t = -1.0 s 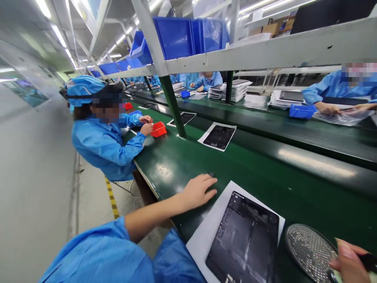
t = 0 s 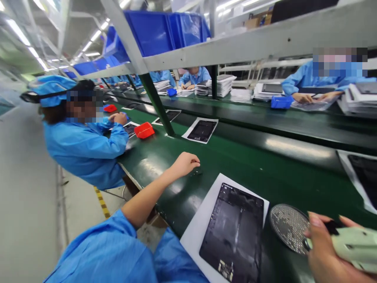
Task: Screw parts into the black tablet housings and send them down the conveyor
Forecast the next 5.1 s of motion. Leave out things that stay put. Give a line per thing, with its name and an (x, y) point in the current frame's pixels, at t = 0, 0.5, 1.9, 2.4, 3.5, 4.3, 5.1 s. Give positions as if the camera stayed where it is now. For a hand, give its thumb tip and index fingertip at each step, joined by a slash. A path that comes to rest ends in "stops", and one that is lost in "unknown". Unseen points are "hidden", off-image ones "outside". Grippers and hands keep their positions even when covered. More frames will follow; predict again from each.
pale green electric screwdriver: hidden (356, 239) (366, 234) outside (339, 207) (345, 221) (324, 197)
left hand: (200, 166)/(201, 167) (264, 198)/(262, 203) (267, 201)/(264, 203) (267, 201)/(265, 203) stops

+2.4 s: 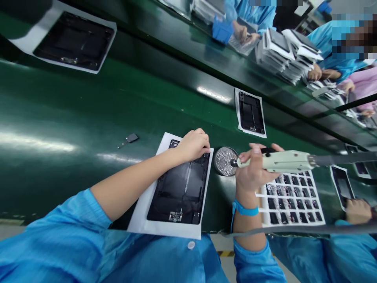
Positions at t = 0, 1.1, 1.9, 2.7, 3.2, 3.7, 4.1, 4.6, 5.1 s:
black tablet housing on white sheet: (180, 184) (180, 184) (180, 184) (180, 184) (180, 184) (180, 184) (180, 184) (179, 188) (176, 162)
pale green electric screwdriver: (280, 161) (267, 148) (263, 154) (264, 144) (242, 138) (244, 140) (238, 139) (265, 161) (250, 160)
left hand: (208, 149)/(207, 151) (208, 149)/(208, 151) (209, 149)/(208, 150) (209, 149)/(208, 150) (206, 147)/(208, 150) (206, 148)/(208, 150) (205, 147)/(207, 150) (168, 161)/(167, 153) unknown
right hand: (253, 146)/(266, 145) (240, 138)/(253, 137) (242, 144)/(255, 144) (241, 136)/(254, 133) (221, 131)/(233, 129) (223, 132)/(235, 128) (218, 130)/(230, 128) (245, 146)/(253, 145) (234, 150)/(239, 147)

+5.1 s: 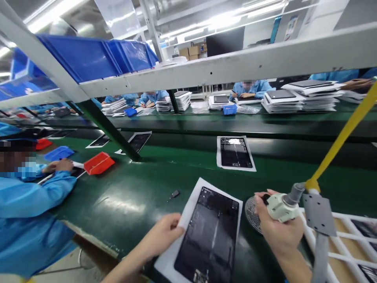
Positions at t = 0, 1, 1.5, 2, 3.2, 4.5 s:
black tablet housing on white sheet: (204, 210) (189, 149) stops
black tablet housing on white sheet: (236, 153) (236, 153) (227, 148) (224, 169) (214, 232) (214, 232)
pale green electric screwdriver: (280, 208) (274, 205) (275, 200) (279, 198) (289, 199) (292, 199)
small black part with flex cable: (174, 194) (174, 194) hidden hidden (174, 193) (227, 194)
right hand: (254, 196)/(264, 193) (262, 199)/(261, 191) (256, 195)/(259, 189) (264, 194)/(267, 188) (267, 193)/(273, 191) (269, 193)/(274, 190)

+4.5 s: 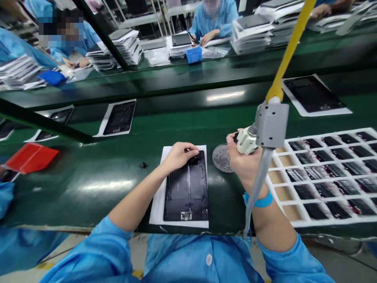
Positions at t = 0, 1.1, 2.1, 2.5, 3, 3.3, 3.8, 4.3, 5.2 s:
pale green electric screwdriver: (246, 141) (258, 149) (249, 147) (260, 145) (217, 128) (215, 129) (212, 130) (230, 133) (243, 147)
left hand: (197, 152)/(197, 154) (205, 151)/(205, 153) stops
right hand: (227, 141)/(233, 137) (230, 144)/(243, 141) (226, 145)/(237, 142) (228, 139)/(244, 129) (199, 131)/(210, 122) (197, 132)/(209, 123) (195, 133)/(207, 125) (207, 134)/(223, 126) (223, 144)/(236, 137)

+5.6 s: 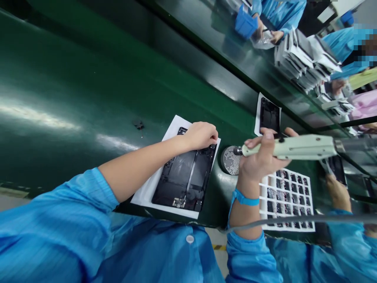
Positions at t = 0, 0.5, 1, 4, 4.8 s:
black tablet housing on white sheet: (270, 117) (270, 117) (270, 117) (228, 114) (186, 175)
pale green electric screwdriver: (295, 147) (257, 135) (249, 134) (271, 161) (272, 161)
left hand: (214, 141)/(214, 143) (212, 140)/(215, 143) (212, 140)/(214, 142) (216, 118)/(214, 113) (140, 125)/(134, 123)
right hand: (266, 134)/(280, 133) (238, 124)/(249, 124) (229, 123)/(241, 123) (258, 151)/(263, 148) (254, 151)/(254, 151)

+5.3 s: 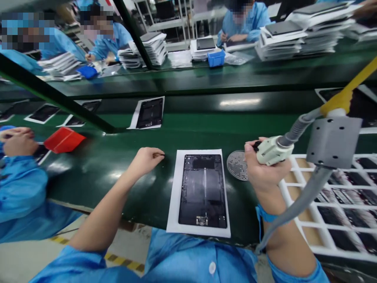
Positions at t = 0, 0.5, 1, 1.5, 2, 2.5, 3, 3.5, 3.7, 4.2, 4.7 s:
pale green electric screwdriver: (272, 150) (273, 149) (283, 150) (276, 150) (274, 150) (274, 151) (273, 151) (244, 133) (240, 134) (247, 135) (246, 136)
small black part with flex cable: (160, 156) (217, 155) hidden hidden hidden hidden hidden hidden hidden hidden hidden
left hand: (164, 157)/(166, 157) (219, 153)/(218, 158) (220, 155)/(218, 156) (221, 153)/(219, 156) (221, 153)/(219, 156) (221, 153)/(220, 156) (221, 153)/(220, 155) (222, 153)/(222, 155) (222, 153)/(222, 155) (223, 159)/(227, 158) (226, 160)/(227, 160)
right hand: (247, 145)/(255, 143) (248, 145)/(257, 142) (252, 145)/(265, 141) (250, 146)/(263, 142) (249, 146)/(262, 143) (249, 147)/(262, 142) (249, 146)/(263, 142) (224, 132)/(235, 127) (221, 133)/(232, 129) (225, 132)/(238, 128) (225, 134)/(236, 129)

